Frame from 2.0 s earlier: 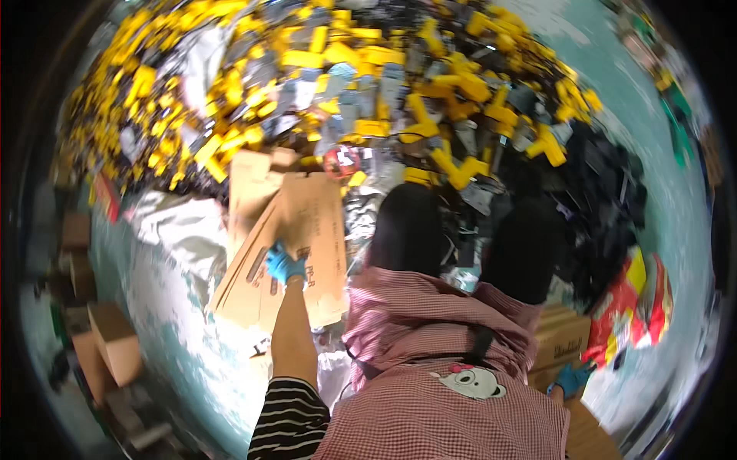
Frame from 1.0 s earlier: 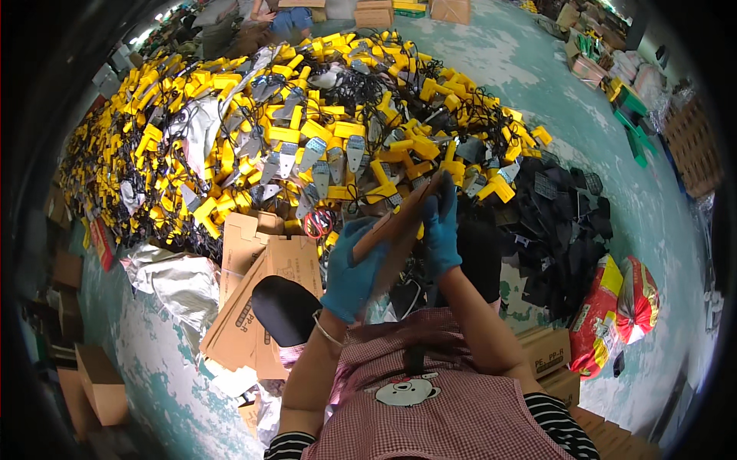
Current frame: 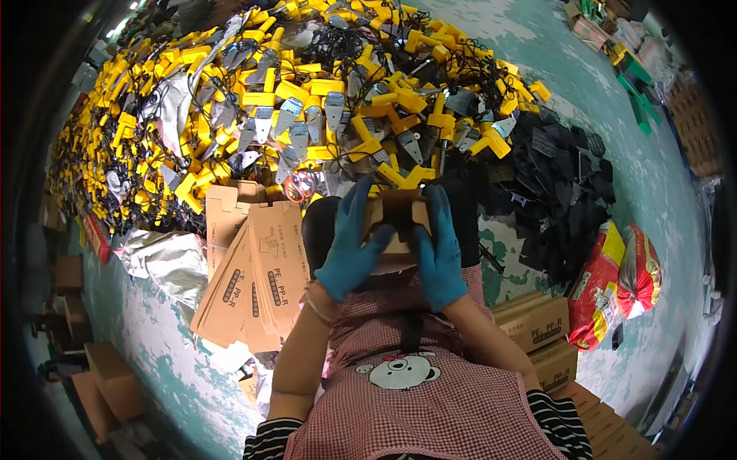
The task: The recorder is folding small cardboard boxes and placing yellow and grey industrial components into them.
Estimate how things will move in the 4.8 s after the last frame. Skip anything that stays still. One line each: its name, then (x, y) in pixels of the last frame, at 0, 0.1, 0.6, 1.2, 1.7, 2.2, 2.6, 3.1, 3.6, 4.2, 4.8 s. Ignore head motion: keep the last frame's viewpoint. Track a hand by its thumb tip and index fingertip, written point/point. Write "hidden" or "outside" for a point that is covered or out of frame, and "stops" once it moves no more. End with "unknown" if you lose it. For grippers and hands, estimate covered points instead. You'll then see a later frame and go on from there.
brown cardboard box: (397, 230) (394, 234) (386, 251) (278, 210) (340, 277) (398, 214) (409, 235) (382, 253) (386, 251) (417, 239) (422, 186)
yellow and grey welding tool: (493, 139) (493, 139) (493, 139) (493, 139) (493, 139) (493, 139) (493, 139) (493, 139) (490, 147) (564, 268) hidden
black metal stand plate: hidden hidden hidden hidden (486, 208) (491, 203) (506, 239) hidden hidden hidden hidden
left hand: (383, 228)/(368, 180) (377, 233)/(360, 184) (385, 285)/(381, 238) (199, 239)/(197, 218) (245, 286)/(201, 268) (501, 249)/(510, 204) (405, 219)/(399, 163) (366, 241)/(356, 219) (369, 253)/(358, 220) (411, 220)/(399, 200) (404, 220)/(422, 137)
right hand: (416, 232)/(436, 188) (425, 235)/(438, 189) (408, 243)/(414, 209) (536, 197)/(532, 182) (481, 210)/(495, 204) (502, 269)/(499, 235) (531, 241)/(539, 222) (484, 157)/(475, 158) (470, 148)/(480, 157) (619, 281)/(616, 279) (524, 244)/(497, 256)

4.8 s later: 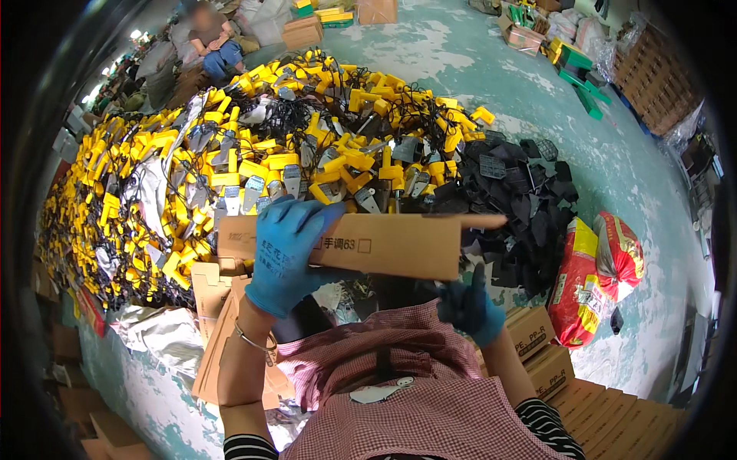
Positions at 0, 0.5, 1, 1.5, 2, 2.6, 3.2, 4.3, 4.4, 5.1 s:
brown cardboard box: (351, 245) (357, 284) (331, 265) (343, 294) (349, 279) (351, 293) (342, 274) (342, 297) (341, 297) (327, 280)
small clear bag of parts: hidden hidden hidden hidden (300, 410) (320, 369) (371, 265) hidden hidden hidden
left hand: (347, 274)/(341, 206) (349, 318)/(317, 282) (393, 280)/(382, 251) (344, 323)/(352, 310) (306, 400)/(303, 402) (308, 379)/(304, 372) (273, 289)/(249, 271) (315, 318)/(304, 287) (314, 318)/(302, 286) (321, 317)/(303, 295)
right hand: (471, 270)/(451, 287) (417, 273)/(409, 258) (416, 266)/(418, 231) (383, 279)/(359, 254) (419, 258)/(393, 250) (410, 295)/(378, 283) (451, 258)/(446, 233) (384, 304)/(358, 267) (385, 307)/(358, 269) (375, 294)/(348, 265)

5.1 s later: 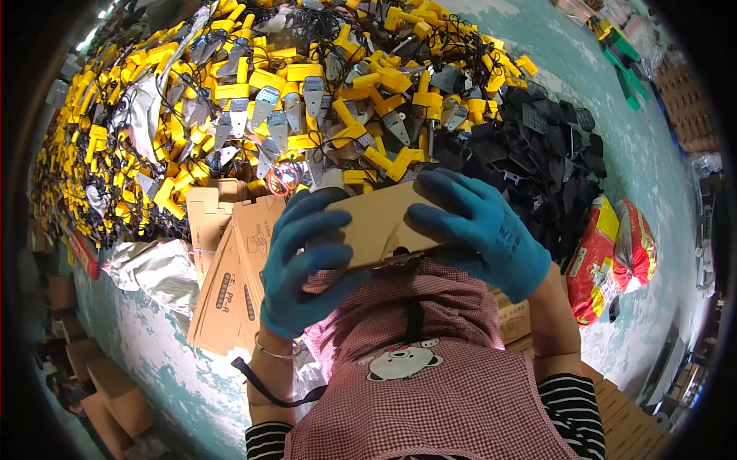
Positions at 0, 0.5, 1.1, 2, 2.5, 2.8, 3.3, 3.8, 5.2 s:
brown cardboard box: (386, 227) (409, 245) (430, 273) (433, 269) (570, 241) (534, 314) (554, 302) (558, 302) (557, 315)
brown cardboard box: (257, 247) (257, 247) (257, 247) (257, 247) (257, 247) (257, 247) (257, 247) (265, 265) (401, 238)
left hand: (367, 273)/(352, 246) (361, 310)/(378, 279) (407, 246)/(410, 227) (416, 301)/(419, 251) (245, 214)/(213, 178) (240, 227)/(221, 205) (247, 263)/(231, 260) (255, 259)/(238, 250) (362, 205)/(339, 179)
right hand: (439, 248)/(415, 209) (442, 276)/(435, 262) (426, 307)/(431, 297) (451, 273)/(469, 229) (623, 265)/(610, 243) (558, 306)/(569, 307) (507, 295)/(518, 289) (515, 281)/(516, 273) (434, 217)/(434, 181)

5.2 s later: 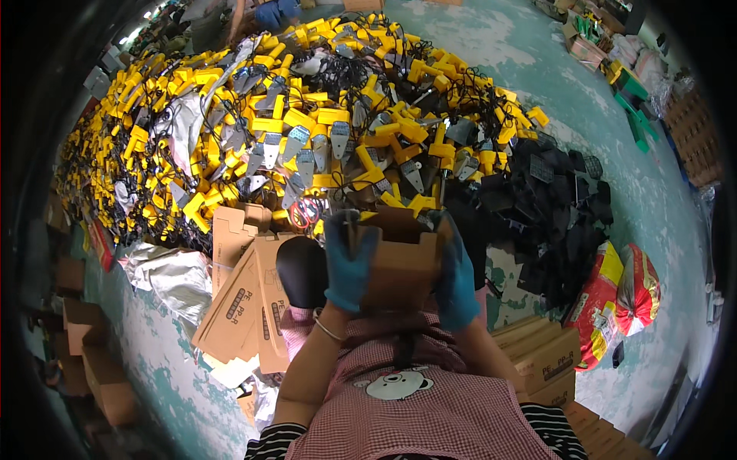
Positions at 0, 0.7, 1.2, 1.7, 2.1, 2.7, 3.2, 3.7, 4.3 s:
brown cardboard box: (397, 262) (396, 279) (392, 287) (321, 236) (346, 280) (402, 223) (361, 235) (349, 245) (390, 268)
yellow and grey welding tool: (419, 205) (419, 205) (419, 205) (419, 205) (419, 205) (419, 205) (419, 205) (423, 204) (519, 264)
black metal stand plate: hidden hidden hidden hidden (492, 211) (461, 238) hidden hidden hidden
left hand: (370, 237)/(353, 213) (393, 309)/(388, 268) (388, 315)/(373, 259) (183, 301)/(208, 276) (215, 321)/(192, 309) (340, 261)/(343, 224) (331, 289)/(323, 245) (343, 287)/(327, 244) (379, 272)/(380, 226)
right hand: (431, 252)/(434, 221) (426, 286)/(418, 262) (415, 280)/(424, 259) (533, 244)/(532, 239) (502, 215)/(503, 201) (490, 219)/(494, 204) (404, 183)/(402, 179) (413, 223)/(403, 210) (581, 239)/(585, 225)

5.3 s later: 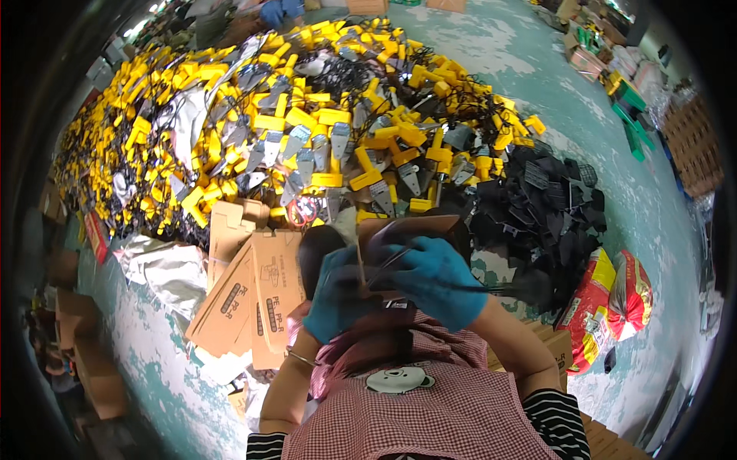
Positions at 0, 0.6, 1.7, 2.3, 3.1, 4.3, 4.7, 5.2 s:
brown cardboard box: (405, 253) (403, 242) (436, 262) (402, 250) (403, 254) (386, 254) (386, 261) (390, 248)
small clear bag of parts: hidden hidden (286, 380) (287, 286) hidden hidden hidden hidden
left hand: (381, 298)/(354, 247) (385, 255)/(384, 248) (298, 351)/(301, 352) (294, 306)/(280, 297) (361, 254)/(366, 245) (368, 278)/(370, 247) (361, 297)/(364, 281) (362, 282)/(367, 264)
right hand: (401, 284)/(390, 272) (489, 242)/(468, 210) (475, 264)/(466, 264) (434, 294)/(413, 272) (442, 238)/(431, 225) (417, 264)/(399, 237) (417, 280)/(403, 252) (420, 276)/(414, 249)

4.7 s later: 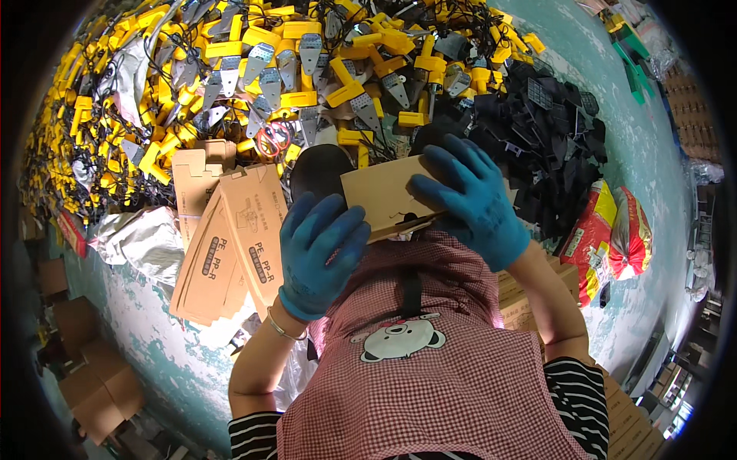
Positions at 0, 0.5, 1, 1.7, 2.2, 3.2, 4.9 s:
brown cardboard box: (391, 198) (397, 182) (415, 204) (423, 212) (414, 204) (411, 211) (399, 189)
left hand: (361, 247)/(365, 229) (363, 230)/(369, 207) (398, 217)/(395, 185) (399, 194)/(402, 174) (390, 252)/(415, 199) (389, 238)/(402, 198) (388, 212)/(368, 171)
right hand: (433, 220)/(415, 186) (437, 216)/(431, 182) (427, 260)/(426, 251) (420, 248)/(425, 244) (439, 253)/(429, 231) (464, 240)/(465, 218) (447, 217)/(444, 183)

